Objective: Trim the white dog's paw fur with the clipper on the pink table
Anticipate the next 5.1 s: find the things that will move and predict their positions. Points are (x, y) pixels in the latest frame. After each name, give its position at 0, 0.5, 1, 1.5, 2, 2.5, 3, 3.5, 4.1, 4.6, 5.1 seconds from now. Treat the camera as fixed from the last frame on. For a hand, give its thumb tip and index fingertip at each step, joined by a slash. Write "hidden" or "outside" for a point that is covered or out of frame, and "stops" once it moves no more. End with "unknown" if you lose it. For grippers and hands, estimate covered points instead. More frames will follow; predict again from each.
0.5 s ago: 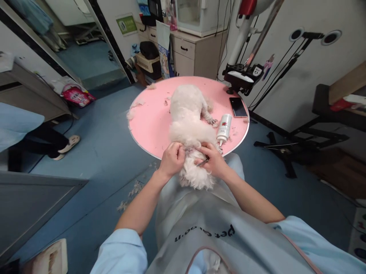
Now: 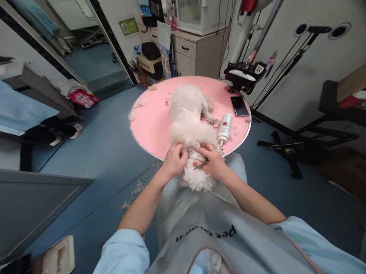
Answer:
metal scissor-style forceps: (202, 164) (202, 165) (202, 166) (202, 167) (205, 173) (210, 172) (217, 170) (212, 165) (219, 166) (222, 167) (217, 166)
left hand: (184, 150)/(186, 154) (183, 151)/(184, 154) (183, 150)/(187, 153) (153, 153)/(153, 155) (189, 154)/(184, 147) (191, 153)/(195, 151) (197, 153)/(196, 147) (198, 153)/(197, 148) (201, 152)/(201, 149) (202, 154)/(203, 149) (203, 154)/(202, 150)
right hand: (194, 161)/(192, 149) (194, 161)/(191, 149) (194, 162)/(191, 150) (195, 162)/(192, 151) (196, 167)/(196, 152) (190, 155)/(191, 152) (221, 175)/(215, 175) (212, 162)/(207, 168) (219, 165)/(211, 168) (223, 167)/(216, 172) (220, 162)/(213, 171)

